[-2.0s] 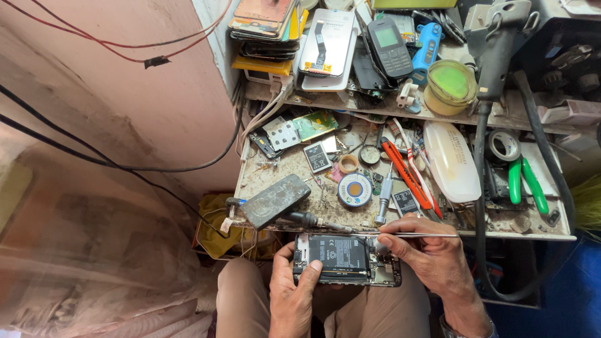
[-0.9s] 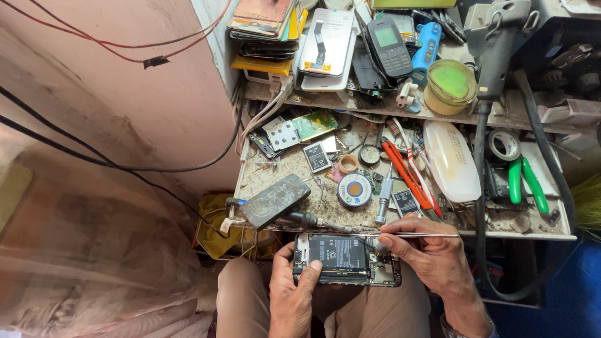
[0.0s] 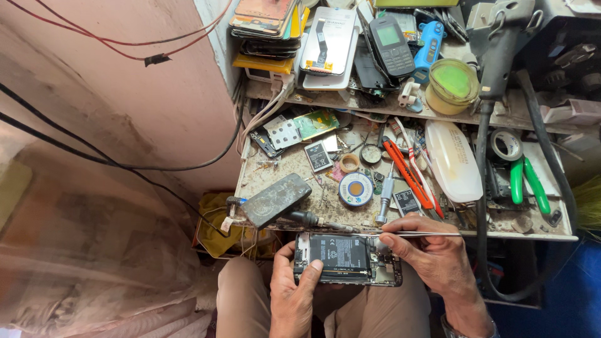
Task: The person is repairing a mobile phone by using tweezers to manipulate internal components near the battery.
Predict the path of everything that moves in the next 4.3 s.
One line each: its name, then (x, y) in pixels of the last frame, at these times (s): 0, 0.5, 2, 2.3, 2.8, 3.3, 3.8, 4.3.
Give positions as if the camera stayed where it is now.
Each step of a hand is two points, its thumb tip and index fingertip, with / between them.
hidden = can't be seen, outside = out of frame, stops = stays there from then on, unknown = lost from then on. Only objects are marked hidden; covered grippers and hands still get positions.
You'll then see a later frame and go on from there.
opened smartphone with exposed battery: (347, 259) (347, 259) (346, 260) (346, 260) (344, 260) (344, 275) (346, 285) (346, 292)
metal tweezers: (408, 234) (408, 234) (411, 234) (411, 234) (413, 233) (416, 261) (420, 276) (421, 287)
left hand: (317, 261)/(305, 240) (317, 261)/(306, 240) (318, 262)/(305, 240) (317, 262)/(305, 243) (317, 263)/(303, 242) (316, 281)/(301, 256) (316, 294)/(299, 265) (317, 301)/(298, 271)
right hand: (386, 240)/(385, 230) (386, 241)/(383, 229) (386, 241)/(385, 229) (387, 241)/(385, 229) (388, 241)/(388, 231) (390, 266)/(393, 257) (394, 280)/(394, 267) (391, 287)/(395, 274)

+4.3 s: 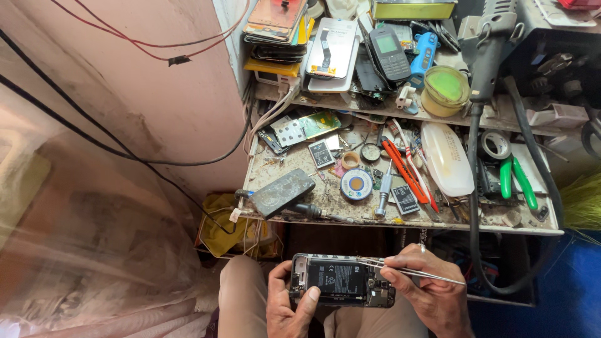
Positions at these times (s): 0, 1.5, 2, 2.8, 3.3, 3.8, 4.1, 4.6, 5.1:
metal tweezers: (412, 271) (409, 272) (410, 270) (426, 250) (428, 212) (408, 201) (411, 204) (417, 248) (391, 295)
left hand: (315, 289)/(298, 262) (313, 289)/(296, 262) (314, 289)/(297, 261) (314, 289)/(300, 262) (312, 288)/(297, 262) (307, 287)/(294, 261) (307, 285)/(294, 260) (307, 288)/(284, 252) (327, 291)/(327, 277)
right hand: (385, 272)/(388, 260) (381, 274)/(385, 262) (384, 272)/(385, 263) (421, 245)/(416, 248) (401, 205)/(401, 203) (383, 198)/(388, 188) (388, 202)/(390, 190) (391, 247)/(396, 235) (372, 300)/(371, 284)

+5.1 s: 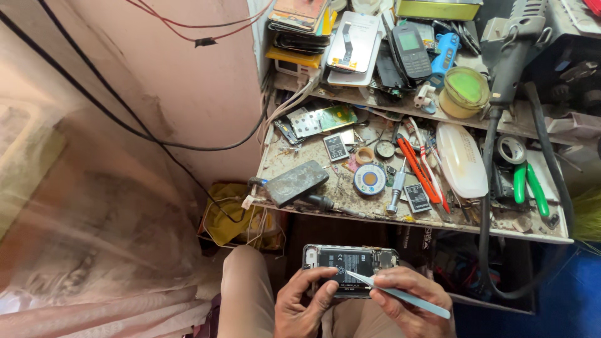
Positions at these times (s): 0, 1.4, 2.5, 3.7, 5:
opened smartphone with exposed battery: (349, 271) (349, 275) (347, 284) stops
metal tweezers: (397, 293) (393, 296) (386, 302) (374, 301) (375, 299)
left hand: (333, 286)/(334, 272) (333, 285)/(334, 278) (323, 284)/(332, 285) (322, 284)/(326, 281) (323, 286)/(326, 283)
right hand: (377, 297)/(378, 281) (371, 301)/(373, 284) (362, 309)/(367, 291) (351, 300)/(355, 289) (352, 297)/(354, 288)

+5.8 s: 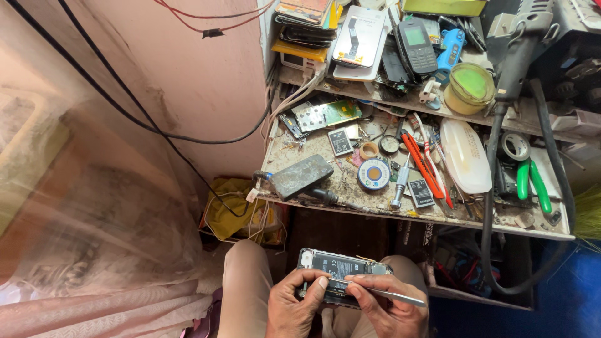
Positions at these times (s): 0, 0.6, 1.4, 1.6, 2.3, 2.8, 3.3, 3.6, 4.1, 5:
opened smartphone with exposed battery: (345, 278) (343, 278) (343, 278) (343, 278) (343, 279) (343, 280) (350, 265) (364, 242) (363, 237) (363, 237)
metal tweezers: (377, 291) (376, 290) (376, 292) (374, 297) (370, 303) (372, 302) (453, 249) (455, 216) (444, 216) (430, 217)
left hand: (324, 280)/(328, 277) (324, 280)/(327, 277) (321, 278)/(327, 275) (321, 277)/(327, 276) (320, 279)/(326, 278) (320, 280)/(327, 278) (330, 271)/(332, 264) (345, 249)/(345, 242) (345, 246)/(345, 240) (344, 243)/(344, 236)
right hand: (355, 289)/(356, 279) (355, 287)/(356, 279) (354, 291)/(357, 280) (350, 294)/(355, 282) (345, 296)/(352, 286) (349, 297)/(355, 285) (429, 242)/(433, 233) (432, 214)/(436, 203) (425, 214)/(427, 204) (412, 219)/(414, 206)

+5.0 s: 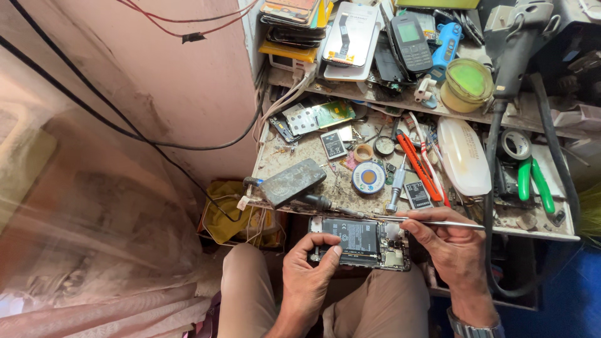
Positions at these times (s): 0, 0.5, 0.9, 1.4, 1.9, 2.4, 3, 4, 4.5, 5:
metal tweezers: (428, 222) (417, 222) stops
right hand: (409, 224)/(411, 211) (401, 226)/(397, 212) (397, 229)/(394, 215) stops

